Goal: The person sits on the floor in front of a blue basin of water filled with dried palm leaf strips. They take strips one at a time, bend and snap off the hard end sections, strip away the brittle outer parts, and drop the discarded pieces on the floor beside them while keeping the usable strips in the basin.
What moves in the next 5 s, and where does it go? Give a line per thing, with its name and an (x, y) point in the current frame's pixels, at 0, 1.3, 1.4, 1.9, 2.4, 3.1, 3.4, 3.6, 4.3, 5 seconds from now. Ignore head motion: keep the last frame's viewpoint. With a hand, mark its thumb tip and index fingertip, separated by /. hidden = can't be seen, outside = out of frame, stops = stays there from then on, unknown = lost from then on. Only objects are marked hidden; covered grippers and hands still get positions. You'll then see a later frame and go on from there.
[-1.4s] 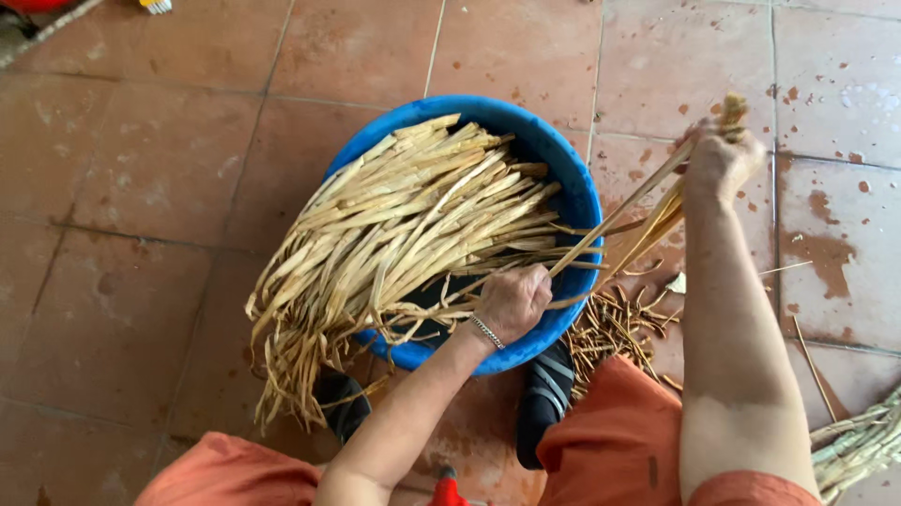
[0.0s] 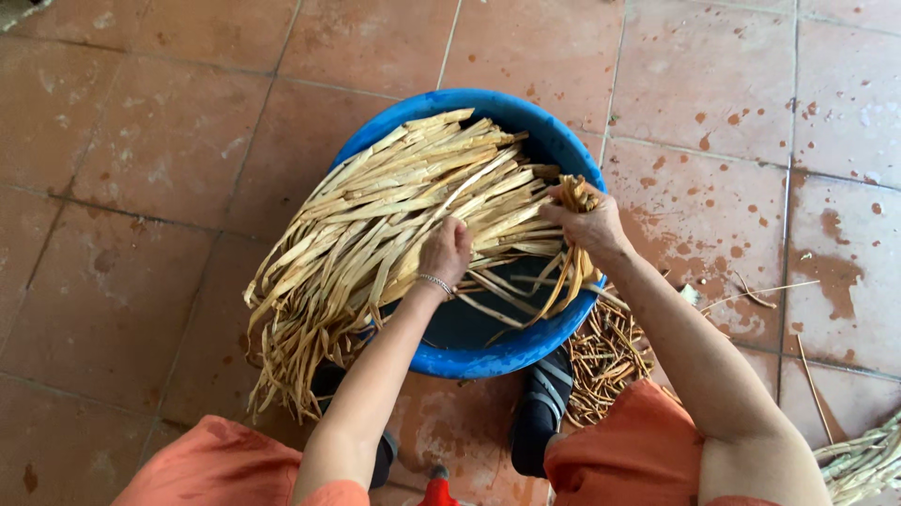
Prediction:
bundle of dried leaf strips: (576, 253) (574, 237) (585, 233) (632, 211) (684, 230) (631, 210) (539, 264) (601, 254) (616, 219) (551, 321)
left hand: (467, 232)/(461, 233) (563, 175)/(562, 190) (573, 180)/(575, 193) (612, 230)/(615, 245) (594, 320)/(582, 324) (466, 294)/(468, 290) (469, 273)/(469, 267) (470, 244)/(468, 241) (485, 267)/(483, 243) (406, 239)/(423, 225)
right hand: (545, 205)/(552, 201) (573, 144)/(564, 157) (590, 138)/(581, 150) (677, 130)/(674, 127) (771, 173)/(787, 165) (693, 141)/(686, 144) (535, 233)/(533, 226) (598, 185)/(598, 187) (607, 156)/(603, 152) (497, 253)/(497, 231)

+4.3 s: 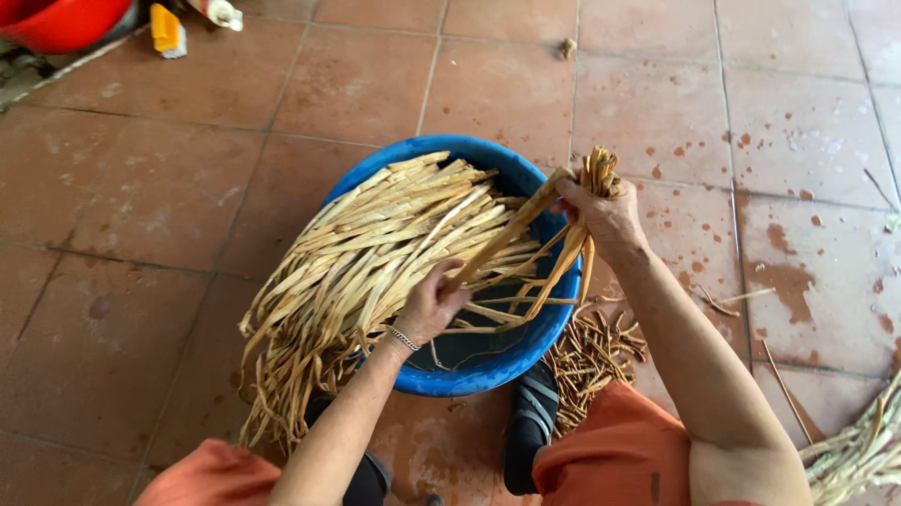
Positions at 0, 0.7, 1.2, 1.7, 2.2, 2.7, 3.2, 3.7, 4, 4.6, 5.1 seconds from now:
bundle of dried leaf strips: (577, 236) (524, 326) (520, 313) (495, 317) (484, 312) (496, 320) (491, 328) (518, 297) (494, 317) (507, 313) (512, 312)
left hand: (465, 288)/(463, 267) (390, 258)/(404, 243) (404, 274)/(402, 282) (359, 247)/(355, 238) (375, 259)/(385, 260) (399, 300)/(415, 262) (406, 269)/(405, 265) (379, 268)/(385, 253) (385, 279)/(396, 247) (376, 243)/(378, 240) (391, 255)/(381, 242)
right hand: (562, 182)/(559, 179) (473, 270)/(472, 250) (463, 257)/(460, 237) (425, 265)/(425, 250) (427, 264)/(425, 252) (427, 270)/(422, 253) (417, 273)/(414, 266) (461, 231)/(459, 205) (425, 268)/(421, 250) (440, 256)/(438, 239) (441, 256)/(438, 235)

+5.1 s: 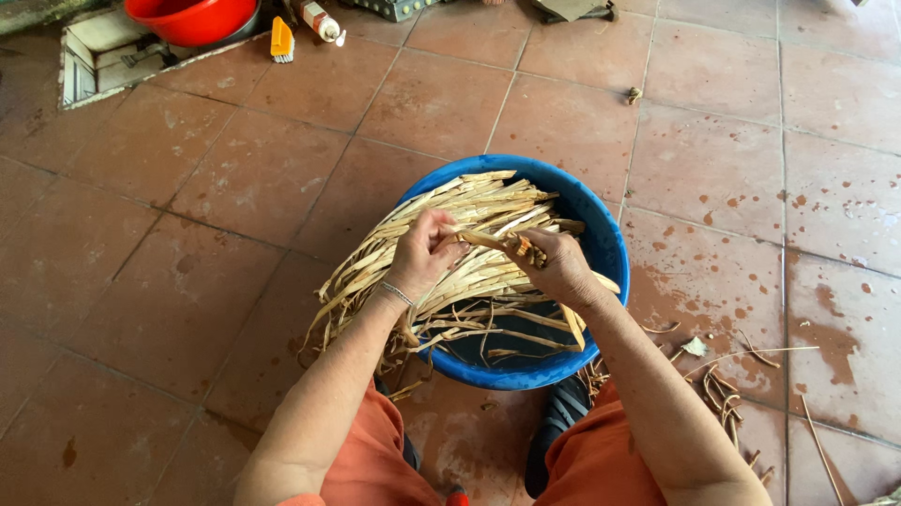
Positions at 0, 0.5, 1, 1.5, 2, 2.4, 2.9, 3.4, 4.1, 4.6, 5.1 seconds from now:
bundle of dried leaf strips: (569, 313) (568, 317) (567, 318) (562, 325) (578, 304) (563, 321) (567, 308) (565, 310) (530, 274) (522, 273) (559, 304)
left hand: (467, 247)/(459, 235) (487, 283)/(486, 281) (500, 280)/(507, 253) (499, 271)/(495, 261) (469, 270)/(469, 251) (456, 258)/(469, 246) (468, 252)/(467, 252) (468, 242)/(458, 226) (495, 281)/(502, 251) (497, 272)/(498, 260) (466, 229)/(473, 221)
right hand: (511, 254)/(511, 236) (514, 257)/(517, 245) (514, 258)/(514, 239) (507, 267)/(509, 251) (532, 240)/(534, 231) (513, 258)/(511, 240) (520, 248)/(522, 238) (511, 257)/(512, 246) (509, 267)/(508, 247) (504, 268)/(504, 250) (528, 226)/(526, 218)

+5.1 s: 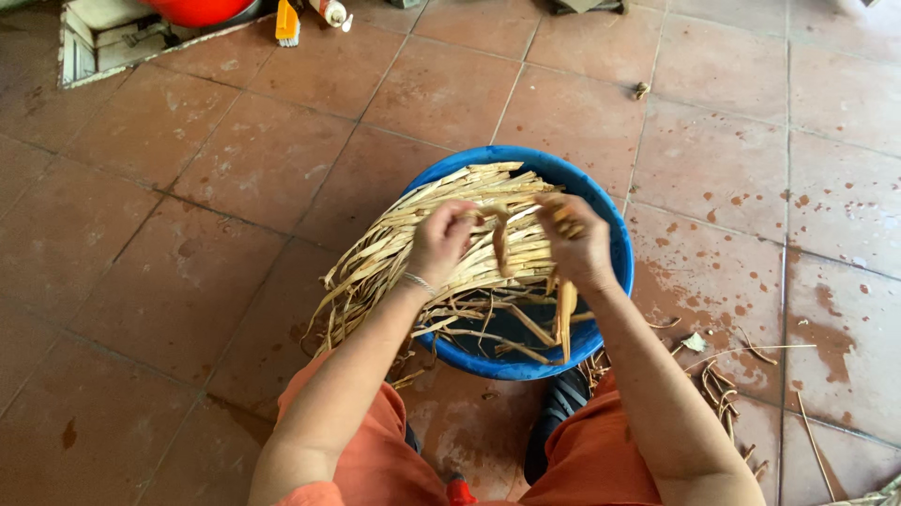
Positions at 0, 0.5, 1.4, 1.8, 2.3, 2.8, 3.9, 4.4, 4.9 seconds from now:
bundle of dried leaf strips: (566, 295) (541, 279) (525, 288) (525, 276) (539, 272) (641, 278) (722, 349) (698, 307) (562, 268)
left hand: (475, 219)/(481, 211) (490, 266)/(490, 266) (500, 219)/(501, 219) (522, 218)/(525, 235) (546, 212)/(549, 233) (618, 292)/(614, 302) (565, 412)/(553, 414) (467, 333)/(471, 300) (469, 333)/(475, 313)
right hand: (537, 217)/(536, 209) (563, 191)/(554, 199) (511, 210)/(506, 208) (533, 196)/(522, 198) (558, 186)/(553, 187) (701, 210)/(708, 210) (895, 349)/(878, 345) outside/(883, 259) (557, 270)/(551, 266)

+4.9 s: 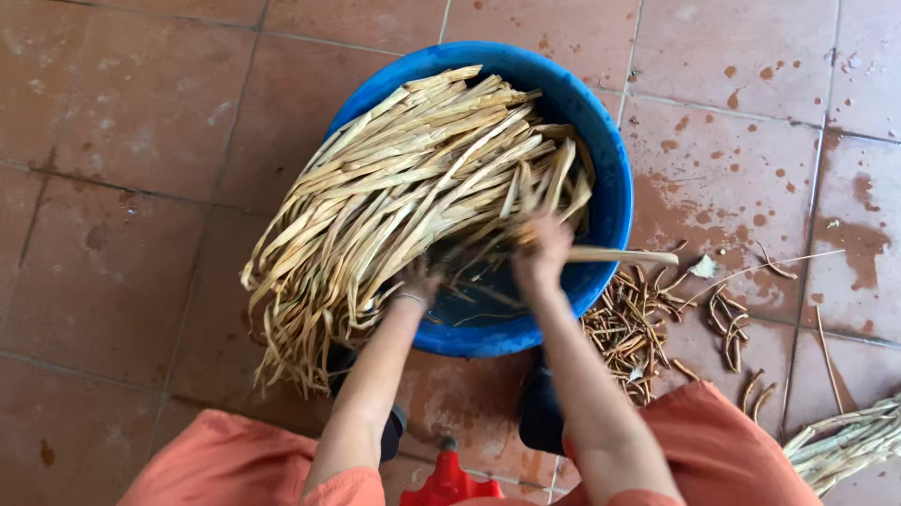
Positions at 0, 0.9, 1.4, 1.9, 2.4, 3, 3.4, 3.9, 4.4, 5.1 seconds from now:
bundle of dried leaf strips: (542, 211) (572, 210) (754, 126) (888, 200) outside outside outside outside outside outside
left hand: (447, 283)/(452, 258) (516, 269)/(482, 152) (548, 204)/(541, 205) (456, 166)/(450, 135) (641, 144)/(648, 137) (621, 288)/(639, 274) (513, 257)/(526, 245) (450, 275)/(455, 261) (417, 236)/(409, 216) (497, 316)/(497, 312)
right hand: (536, 214)/(528, 210) (564, 109)/(561, 120) unknown

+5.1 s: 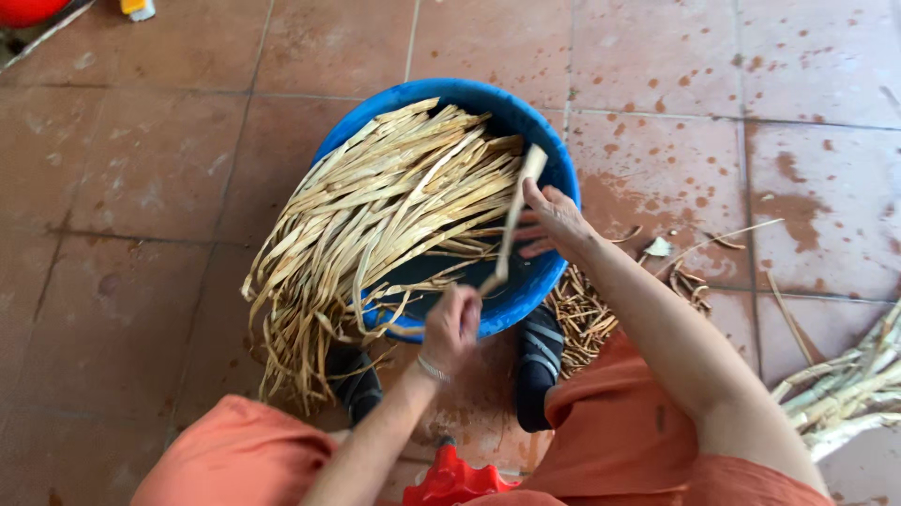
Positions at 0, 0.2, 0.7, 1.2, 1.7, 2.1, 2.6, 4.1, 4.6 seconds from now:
single dried leaf strip: (508, 239) (520, 233) (480, 231) (426, 248) (450, 252) (420, 246) (431, 252) (468, 213) (475, 229)
left hand: (472, 300)/(472, 296) (484, 321)/(477, 312) (474, 256)/(453, 236) (401, 266)/(403, 236) (428, 260)/(432, 276) (392, 240)/(394, 230) (427, 265)/(431, 269) (460, 232)/(470, 215) (488, 188)/(498, 217)
right hand: (527, 183)/(527, 193) (545, 165)/(548, 159) (504, 230)/(531, 151) (484, 252)/(463, 230) (481, 239)/(477, 239) (452, 256)/(450, 248) (457, 242)/(450, 238) (501, 154)/(488, 161) (488, 154)/(464, 179)

